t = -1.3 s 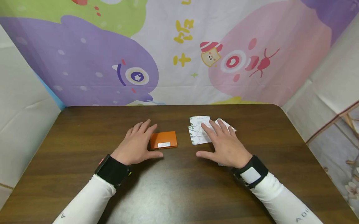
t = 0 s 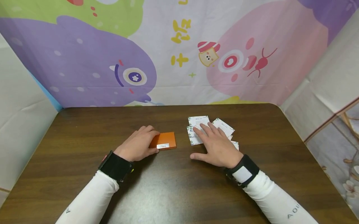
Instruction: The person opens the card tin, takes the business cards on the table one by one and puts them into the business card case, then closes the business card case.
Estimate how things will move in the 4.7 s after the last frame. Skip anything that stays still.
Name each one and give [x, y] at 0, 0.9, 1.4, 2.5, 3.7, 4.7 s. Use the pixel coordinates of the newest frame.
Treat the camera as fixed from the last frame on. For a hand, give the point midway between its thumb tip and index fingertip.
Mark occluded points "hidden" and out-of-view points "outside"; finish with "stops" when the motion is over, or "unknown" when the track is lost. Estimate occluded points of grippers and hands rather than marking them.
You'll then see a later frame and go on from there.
orange business card case: [163, 141] [172, 148] [175, 152] [177, 156] [177, 161] [176, 159]
left hand: [159, 142] [166, 149] [169, 153] [169, 156] [170, 158] [167, 145]
right hand: [190, 140] [187, 145] [183, 149] [181, 153] [182, 156] [190, 147]

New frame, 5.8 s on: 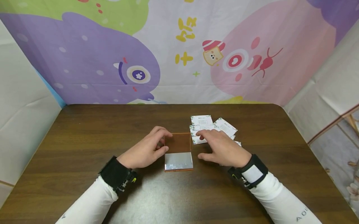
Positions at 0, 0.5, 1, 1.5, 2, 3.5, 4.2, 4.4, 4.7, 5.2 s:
left hand: [169, 141] [170, 146] [171, 150] [171, 151] [171, 151] [169, 150] stops
right hand: [195, 144] [195, 143] [201, 134] [206, 121] [206, 118] [206, 120] [207, 117] [208, 115] [208, 115] [205, 118]

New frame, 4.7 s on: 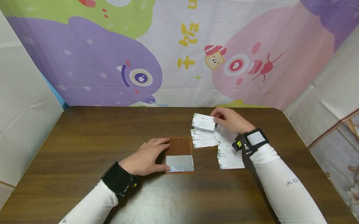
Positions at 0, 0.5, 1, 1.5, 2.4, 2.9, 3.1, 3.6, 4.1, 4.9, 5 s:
white leaf-patterned business card: [204, 122] [200, 125] [193, 131] [186, 139] [179, 151] [179, 155] [180, 157] [179, 159] stops
right hand: [209, 118] [206, 121] [200, 126] [192, 133] [185, 143] [185, 147] [185, 148] [185, 151] stops

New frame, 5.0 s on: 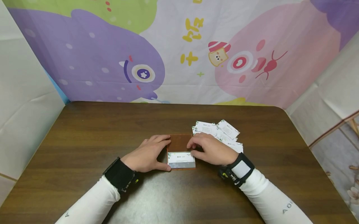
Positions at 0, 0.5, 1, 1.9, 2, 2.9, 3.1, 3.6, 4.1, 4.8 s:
white leaf-patterned business card: [206, 128] [206, 128] [206, 128] [206, 128] [206, 128] [206, 128] [206, 129] [206, 128] [204, 128] [196, 132]
right hand: [188, 149] [193, 141] [202, 134] [210, 127] [210, 127] [211, 127] [212, 125] [213, 123] [211, 122] [204, 125]

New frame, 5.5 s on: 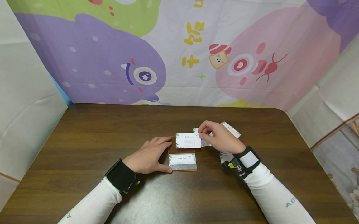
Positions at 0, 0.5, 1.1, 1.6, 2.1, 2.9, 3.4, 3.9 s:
white leaf-patterned business card: [188, 141] [184, 147] [182, 151] [182, 156] [182, 158] stops
right hand: [197, 133] [192, 139] [190, 142] [190, 148] [191, 151] [190, 153] [193, 150] [206, 139]

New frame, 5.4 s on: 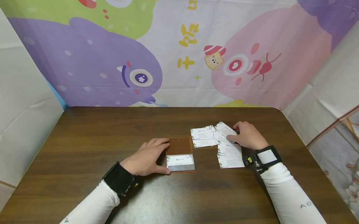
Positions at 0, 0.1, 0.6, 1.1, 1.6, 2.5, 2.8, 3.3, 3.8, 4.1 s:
white leaf-patterned business card: [226, 131] [226, 131] [226, 130] [226, 129] [226, 128] [218, 126] [213, 127] [204, 130] [193, 135] [188, 137]
right hand: [227, 132] [227, 132] [228, 134] [229, 132] [233, 126] [226, 123] [221, 123] [212, 124] [201, 129] [196, 130]

